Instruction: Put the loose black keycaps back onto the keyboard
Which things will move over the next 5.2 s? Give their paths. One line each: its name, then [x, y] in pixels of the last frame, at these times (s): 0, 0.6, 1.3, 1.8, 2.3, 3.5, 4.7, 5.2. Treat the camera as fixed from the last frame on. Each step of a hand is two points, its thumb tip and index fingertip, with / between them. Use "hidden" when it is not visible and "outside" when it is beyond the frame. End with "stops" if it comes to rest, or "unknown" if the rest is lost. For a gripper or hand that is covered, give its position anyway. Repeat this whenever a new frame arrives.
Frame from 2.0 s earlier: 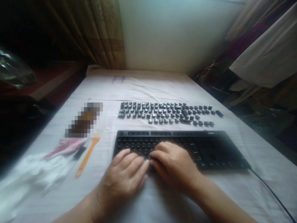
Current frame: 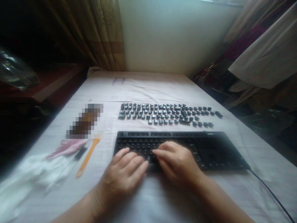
black keycap: [150, 122] [150, 122] [150, 122] [149, 122] [152, 125] [167, 160] [163, 158] [161, 156]
left hand: [144, 170]/[148, 165] [139, 166]/[141, 164] [137, 165]/[139, 164] [137, 165]/[141, 165] [139, 165]/[142, 165] [159, 174]/[159, 174] [155, 175]/[162, 173] [152, 175]/[156, 167]
right hand: [160, 155]/[153, 154] [163, 150]/[155, 149] [153, 124]/[152, 122] [151, 123]/[150, 123] [154, 126]/[153, 125] [162, 152]/[160, 149] [164, 160]/[161, 160] [161, 160]/[157, 159]

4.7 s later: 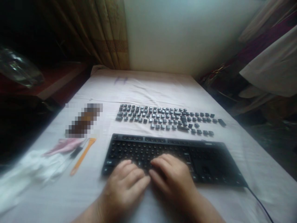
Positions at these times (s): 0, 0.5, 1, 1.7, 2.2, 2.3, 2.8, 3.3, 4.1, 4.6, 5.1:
black keycap: [150, 167] [148, 165] [146, 165] [146, 163] [146, 163] [146, 162] [147, 162] [146, 163] [146, 164] [147, 163] [149, 161]
left hand: [143, 183]/[150, 180] [140, 181]/[146, 173] [139, 183]/[146, 173] [141, 183]/[145, 170] [141, 182]/[145, 169] [142, 181]/[145, 169] [142, 182]/[145, 168] [142, 181]/[145, 167] [141, 180]/[145, 168] [138, 179]/[142, 170] [136, 177]/[141, 168]
right hand: [154, 167]/[152, 167] [152, 167]/[148, 165] [151, 164]/[147, 165] [151, 163]/[147, 163] [150, 162]/[146, 166] [151, 162]/[147, 167] [151, 161]/[148, 166] [149, 161]/[148, 165] [148, 163]/[144, 162] [150, 163]/[146, 160] [153, 161]/[147, 159]

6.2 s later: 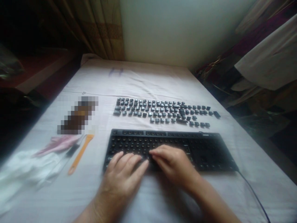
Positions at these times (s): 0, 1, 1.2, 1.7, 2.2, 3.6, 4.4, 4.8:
black keyboard: [168, 151] [168, 151] [168, 151] [168, 151] [168, 151] [168, 151] [166, 148] [161, 146]
left hand: [141, 172]/[148, 163] [144, 173]/[148, 163] [143, 173]/[148, 163] [144, 172]/[148, 163] [143, 172]/[148, 163] [138, 169]/[146, 162] [139, 162]/[142, 151] [135, 160]/[140, 150]
right hand: [154, 155]/[147, 156] [152, 154]/[151, 158] [152, 154]/[151, 159] [152, 154]/[151, 158] [152, 155]/[151, 159] [152, 154]/[150, 158] [215, 132]/[212, 126] [209, 129]/[206, 122]

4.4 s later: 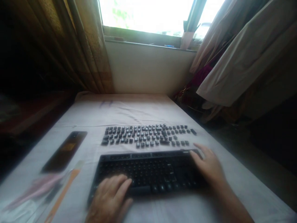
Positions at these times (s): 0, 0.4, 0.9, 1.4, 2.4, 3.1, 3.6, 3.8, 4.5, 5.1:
black keycap: [138, 145] [138, 145] [138, 145] [138, 145] [140, 179] stops
left hand: [125, 194]/[129, 181] [123, 193]/[127, 180] [118, 186]/[122, 175] [117, 187]/[124, 185] [128, 199]/[136, 192] [130, 198]/[138, 186] stops
right hand: [192, 150]/[190, 144] [188, 147]/[186, 141] [160, 143]/[157, 143] [139, 146]/[139, 145] [144, 182]/[141, 180] [142, 182]/[139, 181] [141, 177]/[138, 181] [141, 177]/[139, 181] [140, 176]/[140, 180] [142, 176]/[140, 180]

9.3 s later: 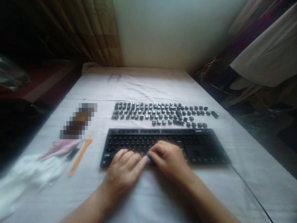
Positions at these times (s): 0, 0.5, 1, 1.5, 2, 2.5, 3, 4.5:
black keycap: [154, 123] [154, 123] [154, 123] [153, 122] [154, 152] stops
left hand: [141, 166]/[147, 159] [140, 167]/[147, 159] [147, 166]/[150, 159] [146, 165]/[150, 159] [146, 164]/[151, 159] stops
right hand: [150, 151]/[150, 157] [151, 151]/[150, 157] [158, 124]/[155, 123] [154, 123]/[153, 121] [156, 155]/[153, 151] [156, 156]/[155, 156] [156, 155]/[152, 154] [156, 151]/[156, 156]

